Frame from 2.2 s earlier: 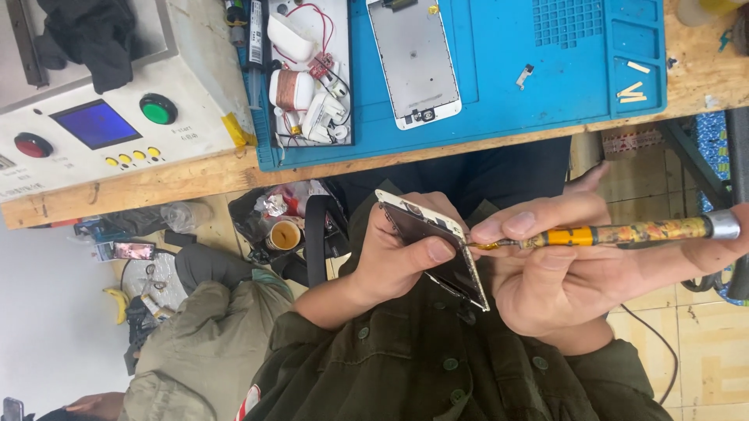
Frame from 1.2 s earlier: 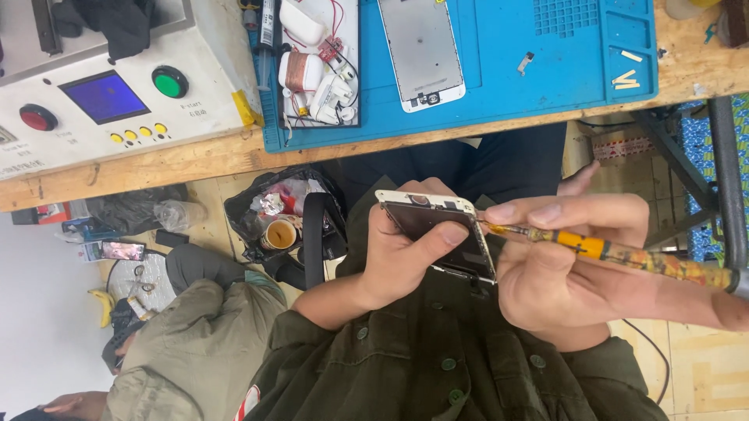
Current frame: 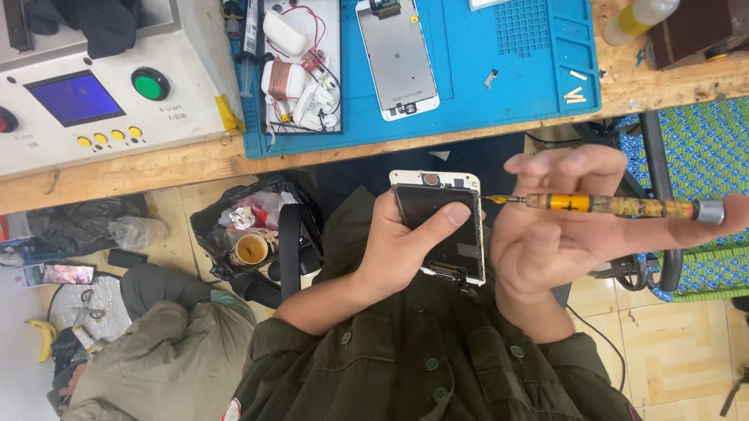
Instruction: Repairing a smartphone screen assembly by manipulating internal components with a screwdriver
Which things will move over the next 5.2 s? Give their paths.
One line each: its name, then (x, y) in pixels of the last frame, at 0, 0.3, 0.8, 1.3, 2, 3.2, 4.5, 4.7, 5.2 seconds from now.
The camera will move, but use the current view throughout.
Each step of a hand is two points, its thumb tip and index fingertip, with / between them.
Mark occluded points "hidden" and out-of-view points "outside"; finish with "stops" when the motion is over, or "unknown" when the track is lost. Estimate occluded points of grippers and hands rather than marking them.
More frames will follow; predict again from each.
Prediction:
white-framed phone screen with black backplate: (439, 226) (436, 223) (432, 219) (395, 220) (400, 228) (396, 231) (401, 235) (400, 227) (410, 223)
yellow patterned precision screwdriver: (604, 205) (596, 198) (583, 174) (717, 104) outside outside (640, 3) (662, 106) (546, 198)
left hand: (462, 208)/(467, 197) (460, 204)/(464, 192) (455, 199)/(462, 188) (405, 205)/(410, 203) (414, 216)/(417, 211) (411, 219)/(416, 219) (416, 219)/(421, 216) (411, 210)/(416, 201) (419, 204)/(428, 203)
right hand: (517, 167)/(653, 170) (522, 170)/(671, 171) (536, 168)/(700, 168) (687, 86)/(665, 75) outside/(580, 7) outside/(575, 11) (596, 17)/(583, 29) (609, 82)/(626, 49) (522, 187)/(638, 173)

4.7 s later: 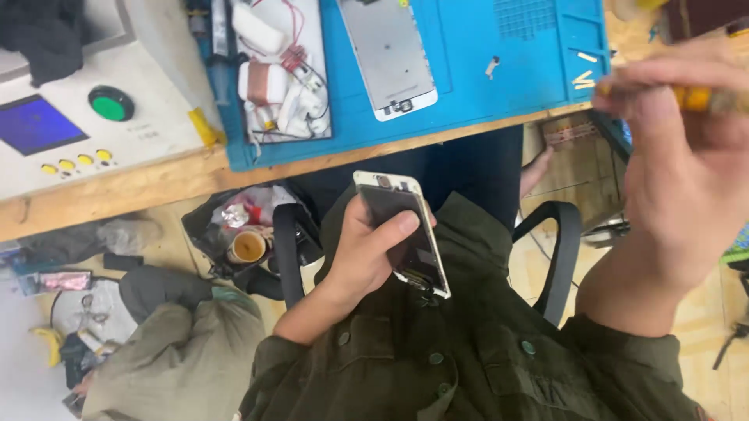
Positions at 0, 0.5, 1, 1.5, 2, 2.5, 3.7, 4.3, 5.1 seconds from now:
white-framed phone screen with black backplate: (404, 233) (416, 234) (417, 233) (414, 227) (417, 221) (416, 218) (410, 211) (386, 216) (380, 221)
yellow patterned precision screwdriver: (696, 98) (566, 209) (558, 213) (565, 239) (576, 219) (573, 209) (601, 179) outside outside
left hand: (415, 215)/(418, 203) (425, 214)/(434, 210) (425, 214)/(434, 210) (431, 211)/(432, 200) (435, 203)/(427, 186) (433, 199)/(428, 183) (422, 193)/(417, 177) (394, 199)/(392, 192) (390, 206)/(391, 199)
right hand: (634, 69)/(658, 33) (536, 190)/(681, 191) (520, 198)/(681, 213) (496, 225)/(560, 226) (492, 213)/(602, 218) (510, 202)/(614, 183) (542, 161)/(615, 108) outside outside

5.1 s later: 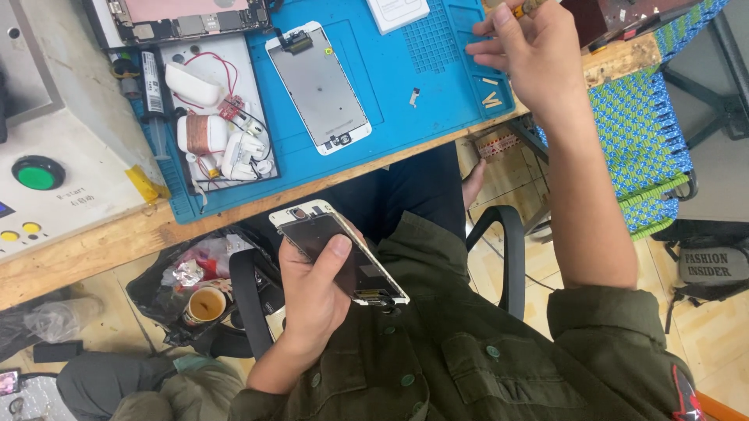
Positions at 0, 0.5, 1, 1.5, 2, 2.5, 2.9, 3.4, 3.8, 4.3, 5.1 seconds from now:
white-framed phone screen with black backplate: (338, 253) (350, 248) (348, 212) (345, 230) (337, 227) (328, 221) (329, 217) (333, 214) (330, 211) stops
yellow patterned precision screwdriver: (529, 6) (563, 6) (502, 181) (491, 221) (496, 235) (495, 245) (498, 232) (500, 223) (488, 211) (484, 201) (485, 199)
left hand: (345, 237)/(345, 231) (362, 243)/(349, 218) (355, 219)/(330, 175) (383, 259)/(327, 200) (376, 252)/(310, 197) (370, 243)/(288, 194) (372, 239)/(290, 191) (374, 237)/(295, 186) (370, 231)/(292, 184) stops
right hand: (499, 12)/(487, 20) (534, 7)/(515, 22) (446, 188)/(507, 138) (447, 229)/(559, 180) (452, 245)/(564, 208) (430, 234)/(563, 234) (463, 236)/(570, 214) (457, 229)/(568, 198) (455, 238)/(558, 182) (436, 215)/(553, 169) (438, 214)/(552, 171)

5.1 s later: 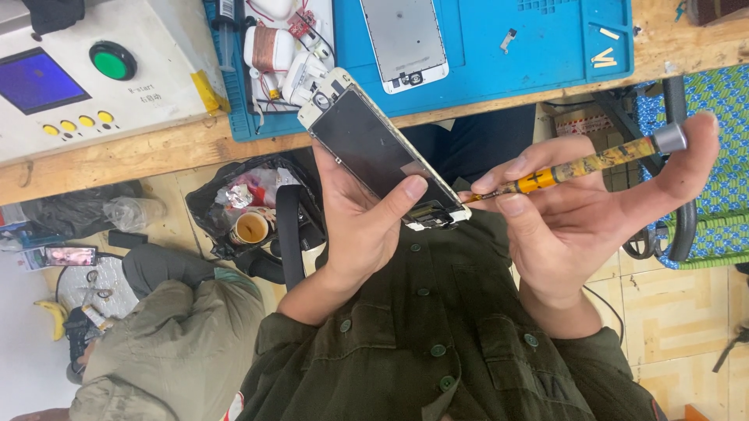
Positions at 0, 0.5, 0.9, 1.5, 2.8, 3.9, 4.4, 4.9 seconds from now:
white-framed phone screen with black backplate: (382, 152) (380, 152) (378, 151) (375, 153) (370, 123) (406, 118) (406, 122) (404, 115)
yellow patterned precision screwdriver: (571, 171) (569, 170) (565, 158) (609, 165) outside (527, 85) (490, 82) (487, 79)
left hand: (418, 181)/(346, 114) (418, 180)/(341, 113) (416, 179)/(338, 111) (411, 183)/(328, 116) (396, 166)/(362, 87) (347, 106)/(393, 53) (360, 119)/(403, 67) (357, 110)/(407, 60)
right hand: (505, 180)/(685, 145) (504, 184)/(685, 150) (505, 172)/(682, 118) (536, 165)/(685, 98) outside (476, 68)/(470, 53) (442, 56)/(437, 44) (461, 51)/(435, 51)

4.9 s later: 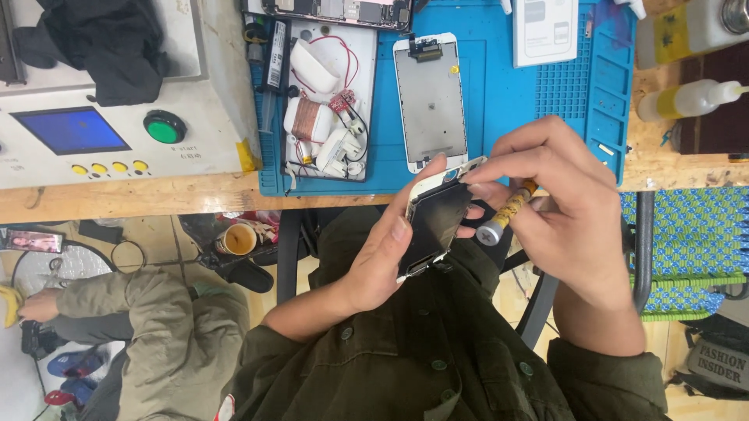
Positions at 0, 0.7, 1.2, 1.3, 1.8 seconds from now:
yellow patterned precision screwdriver: (513, 206) (498, 203) (516, 201) (522, 206) (539, 199)
left hand: (402, 221)/(441, 162) (398, 205)/(433, 151) (398, 195)/(434, 142) (388, 191)/(424, 137) (381, 187)/(420, 137)
right hand: (492, 171)/(473, 176) (455, 195)/(464, 170) (470, 202)/(486, 178) (474, 209)/(494, 176) (484, 186)/(479, 168)

